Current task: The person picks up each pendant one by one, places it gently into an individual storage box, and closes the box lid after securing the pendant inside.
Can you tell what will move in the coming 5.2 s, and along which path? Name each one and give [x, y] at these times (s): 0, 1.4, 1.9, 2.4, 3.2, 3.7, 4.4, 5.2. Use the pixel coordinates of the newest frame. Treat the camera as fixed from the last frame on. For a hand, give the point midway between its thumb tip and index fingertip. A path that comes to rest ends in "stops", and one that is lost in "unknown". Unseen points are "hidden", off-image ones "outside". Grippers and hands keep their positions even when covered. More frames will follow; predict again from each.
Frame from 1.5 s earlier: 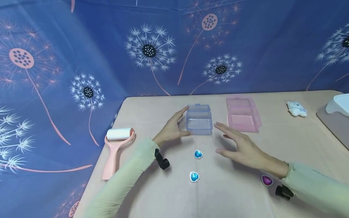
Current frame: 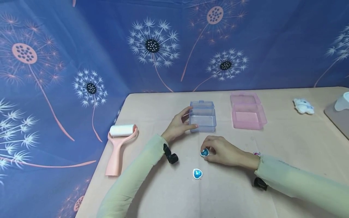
blue heart pendant: [204, 153] [199, 109] [196, 117] [194, 122] stops
right hand: [207, 157] [201, 111] [198, 119] [199, 123] [197, 119] [203, 128] [199, 176] [201, 181]

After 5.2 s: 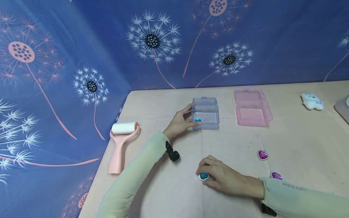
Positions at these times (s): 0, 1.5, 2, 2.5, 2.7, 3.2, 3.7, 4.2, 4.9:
blue heart pendant: [204, 176] [207, 112] [208, 118] [208, 119] stops
left hand: [201, 113] [201, 113] [200, 113] [200, 113] [200, 114] [201, 114] [212, 100] [256, 108] [253, 109]
right hand: [204, 180] [209, 114] [211, 121] [212, 122] [212, 122] [214, 116] [255, 129] [263, 152] [265, 158]

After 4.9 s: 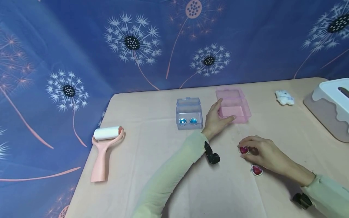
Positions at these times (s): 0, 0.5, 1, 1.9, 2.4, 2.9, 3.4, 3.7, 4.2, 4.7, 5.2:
magenta heart pendant: [244, 150] [244, 150] [254, 127] [237, 100] [227, 107] [225, 109] [224, 110] stops
right hand: [245, 153] [246, 153] [258, 131] [239, 101] [231, 109] [229, 111] [228, 112] [229, 111] [241, 112] [257, 153] [256, 173]

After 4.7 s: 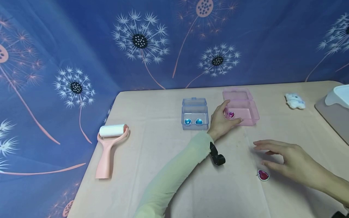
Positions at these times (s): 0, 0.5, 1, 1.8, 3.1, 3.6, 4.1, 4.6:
magenta heart pendant: [263, 175] [263, 176] [263, 176] [259, 169] [243, 110] [241, 113] stops
right hand: [265, 158] [263, 179] [263, 180] [257, 173] [245, 113] [244, 116] [243, 116] [245, 109]

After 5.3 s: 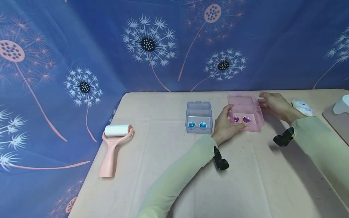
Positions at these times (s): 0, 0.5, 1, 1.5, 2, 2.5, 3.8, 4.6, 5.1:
left hand: [245, 114] [244, 114] [244, 114] [244, 114] [244, 114] [244, 115] [243, 113] [226, 110] [193, 118]
right hand: [267, 92] [261, 93] [265, 84] [261, 91] [259, 100] [257, 109] [257, 115] [257, 94] [220, 100]

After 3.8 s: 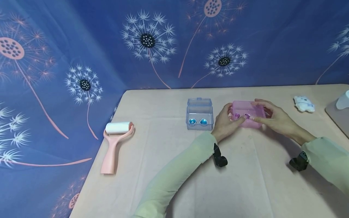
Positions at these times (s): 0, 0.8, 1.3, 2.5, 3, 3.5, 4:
left hand: [244, 109] [227, 107] [193, 115] stops
right hand: [258, 111] [258, 90] [221, 97] [216, 93] [213, 88] [212, 93] [210, 105]

